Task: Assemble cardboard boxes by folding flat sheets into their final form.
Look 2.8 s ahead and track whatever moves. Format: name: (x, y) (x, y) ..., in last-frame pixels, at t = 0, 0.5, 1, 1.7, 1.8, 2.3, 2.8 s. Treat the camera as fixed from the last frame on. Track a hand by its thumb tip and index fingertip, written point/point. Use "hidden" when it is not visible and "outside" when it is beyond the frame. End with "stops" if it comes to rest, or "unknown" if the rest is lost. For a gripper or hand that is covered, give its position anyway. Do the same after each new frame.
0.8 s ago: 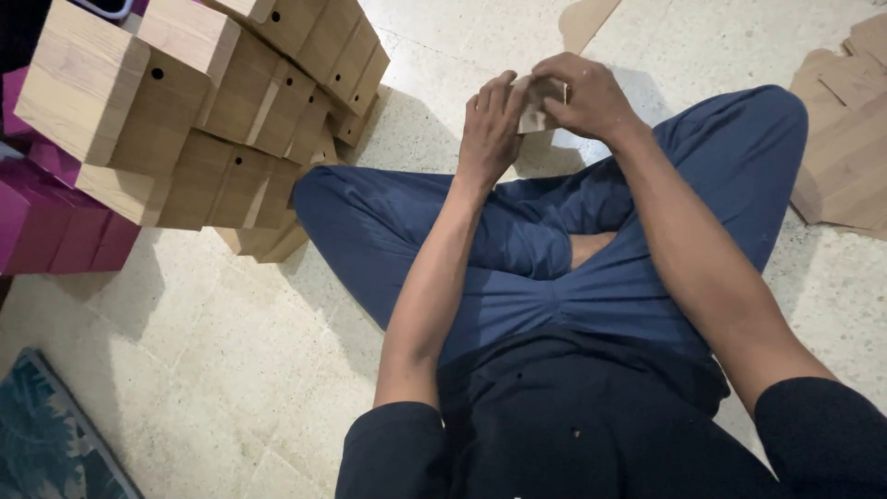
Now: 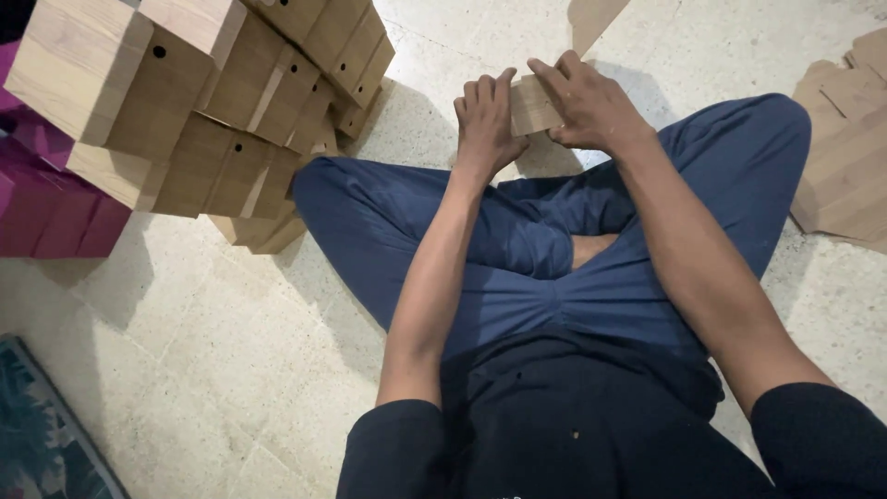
brown cardboard box with open lid: (535, 104) (541, 91) (529, 96) (523, 55) (524, 57) (522, 51) (524, 49)
left hand: (528, 140)/(513, 73) (523, 127)/(528, 62) (514, 91)/(507, 66) (514, 73)/(475, 61) (511, 76)/(474, 61) (498, 79)/(474, 63) (507, 74)/(467, 59)
right hand: (555, 132)/(533, 63) (563, 113)/(544, 50) (536, 126)/(546, 73) (539, 80)/(536, 75) (540, 78)/(536, 71) (528, 82)/(521, 71) (532, 85)/(533, 77)

